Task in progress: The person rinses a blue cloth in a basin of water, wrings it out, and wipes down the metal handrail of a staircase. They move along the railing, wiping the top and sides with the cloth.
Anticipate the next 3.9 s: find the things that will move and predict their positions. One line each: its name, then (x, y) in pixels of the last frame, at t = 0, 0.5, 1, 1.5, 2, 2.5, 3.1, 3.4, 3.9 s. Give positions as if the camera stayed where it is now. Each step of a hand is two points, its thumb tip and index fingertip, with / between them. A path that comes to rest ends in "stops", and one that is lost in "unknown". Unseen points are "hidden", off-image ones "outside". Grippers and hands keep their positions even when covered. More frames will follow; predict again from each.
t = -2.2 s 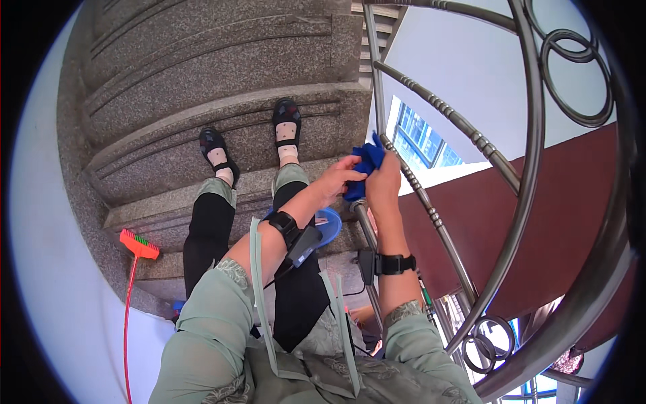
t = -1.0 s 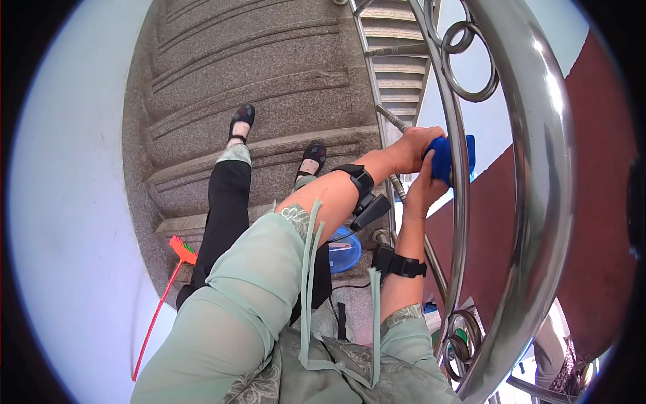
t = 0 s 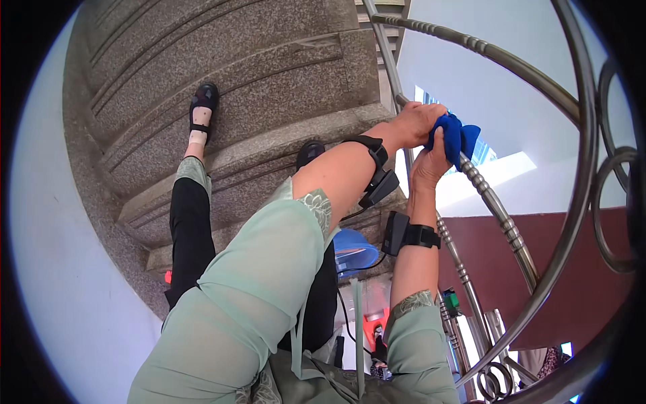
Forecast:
blue cloth: (454, 137) (428, 108) (440, 122) (467, 176) (542, 83) (512, 68) (446, 38) (424, 30) (390, 17)
left hand: (431, 133)/(445, 117) (412, 112)/(418, 95) (424, 131)/(431, 110) (432, 180)/(463, 157) (530, 109)/(549, 76) (481, 62)/(490, 50) (421, 38)/(429, 27) (401, 33)/(408, 20) (383, 32)/(385, 15)
right hand: (438, 129)/(448, 124) (408, 105)/(419, 101) (427, 127)/(437, 121) (462, 193)/(465, 171) (546, 96)/(546, 87) (490, 43)/(494, 51) (424, 22)/(433, 32) (402, 18)/(413, 24) (377, 18)/(388, 21)

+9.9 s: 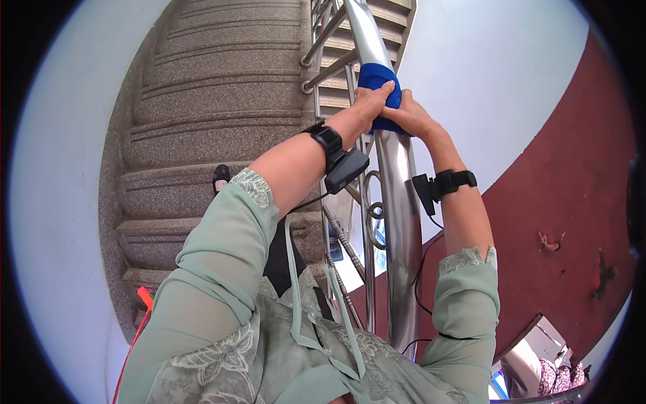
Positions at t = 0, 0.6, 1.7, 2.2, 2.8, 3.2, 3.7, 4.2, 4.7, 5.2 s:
blue cloth: (381, 91) (390, 148) (383, 184) (373, 179) (367, 160) (358, 138) (364, 130) (353, 100) (363, 81) (356, 111)
left hand: (386, 83)/(380, 94) (403, 146)/(381, 144) (362, 195)/(371, 202) (352, 177)/(359, 182) (348, 157)/(369, 161) (352, 143)/(366, 146) (354, 147)/(371, 151) (357, 115)/(362, 115) (360, 94)/(367, 98) (358, 132)/(360, 136)
right hand: (371, 109)/(402, 99) (384, 181)/(417, 167) (374, 190)/(371, 159) (358, 177)/(374, 155) (362, 150)/(389, 135) (355, 132)/(379, 108) (355, 136)/(375, 134) (350, 87)/(370, 84) (350, 73)/(375, 71) (359, 110)/(381, 107)

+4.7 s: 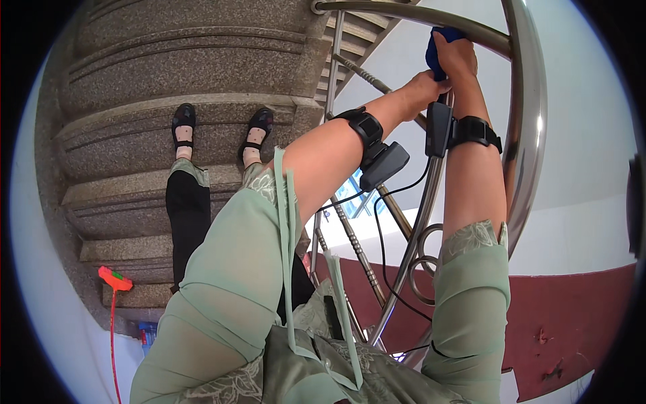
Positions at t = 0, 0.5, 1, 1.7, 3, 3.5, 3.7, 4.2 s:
blue cloth: (442, 50) (432, 99) (417, 162) (395, 192) (514, 252) (500, 167) (493, 160) (497, 126)
left hand: (451, 82)/(454, 89) (437, 144)/(431, 141) (414, 219)/(406, 221) (385, 199)/(388, 195) (512, 241)/(492, 195) (515, 178)/(477, 133) (510, 174)/(477, 141) (512, 133)/(466, 104)
right hand: (433, 34)/(461, 45) (433, 95)/(458, 101) (420, 169)/(439, 162) (418, 189)/(423, 180) (526, 270)/(538, 257) (486, 212)/(510, 201) (483, 196)/(499, 187) (480, 158)/(509, 154)

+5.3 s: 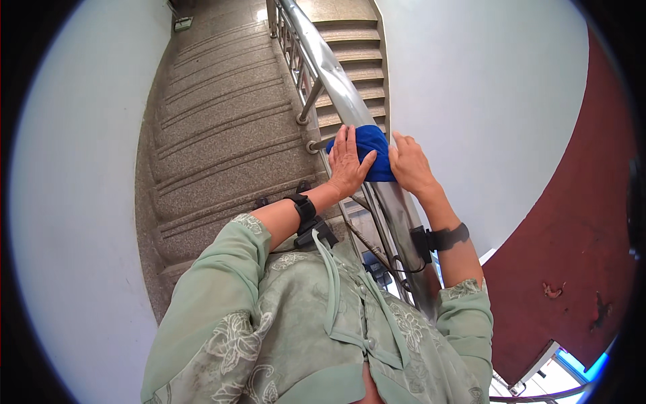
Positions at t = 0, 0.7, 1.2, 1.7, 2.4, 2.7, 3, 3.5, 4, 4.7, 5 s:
blue cloth: (367, 153) (355, 120) (336, 89) (327, 70) (323, 54) (325, 67) (338, 83) (348, 113) (352, 115) (357, 137) (362, 130)
left hand: (373, 157)/(355, 130) (356, 117)/(335, 120) (343, 86)/(312, 89) (324, 68)/(319, 79) (324, 50)/(304, 58) (325, 64)/(312, 71) (331, 87)/(341, 96) (348, 121)/(353, 124) (352, 144)/(363, 145) (361, 148)/(370, 152) (359, 151)/(369, 157)
right hand: (389, 144)/(394, 135) (363, 118)/(372, 111) (344, 87)/(352, 89) (329, 68)/(340, 63) (324, 52)/(339, 48) (330, 74)/(333, 70) (336, 93)/(345, 80) (354, 125)/(354, 105) (347, 138)/(340, 122) (358, 150)/(350, 135) (356, 147)/(363, 131)

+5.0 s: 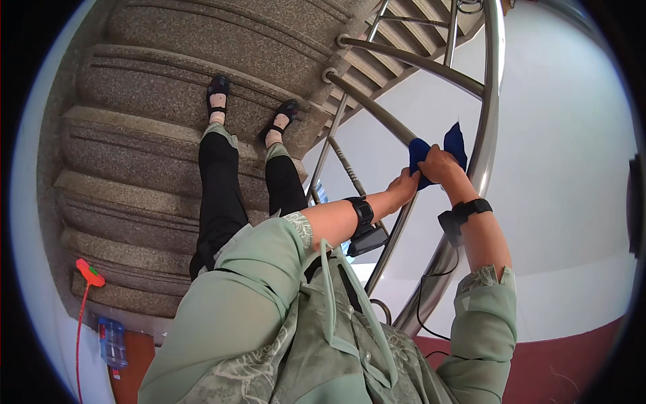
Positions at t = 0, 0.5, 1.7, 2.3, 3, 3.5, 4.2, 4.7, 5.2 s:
blue cloth: (436, 157) (419, 147) (370, 105) (350, 92) (335, 112) (342, 106) (337, 123) (335, 129) (340, 114)
left hand: (417, 172)/(410, 175) (406, 152)/(420, 156) (354, 103)/(366, 102) (338, 104)/(338, 94) (322, 120)/(328, 116) (342, 99)/(344, 106) (324, 129)/(328, 138) (323, 138)/(330, 145) (328, 127)/(332, 134)
right hand: (418, 164)/(433, 156) (401, 147)/(415, 143) (353, 102)/(362, 107) (340, 90)/(348, 90) (337, 114)/(338, 110) (346, 102)/(348, 106) (325, 128)/(339, 133) (325, 133)/(339, 138) (331, 121)/(341, 125)

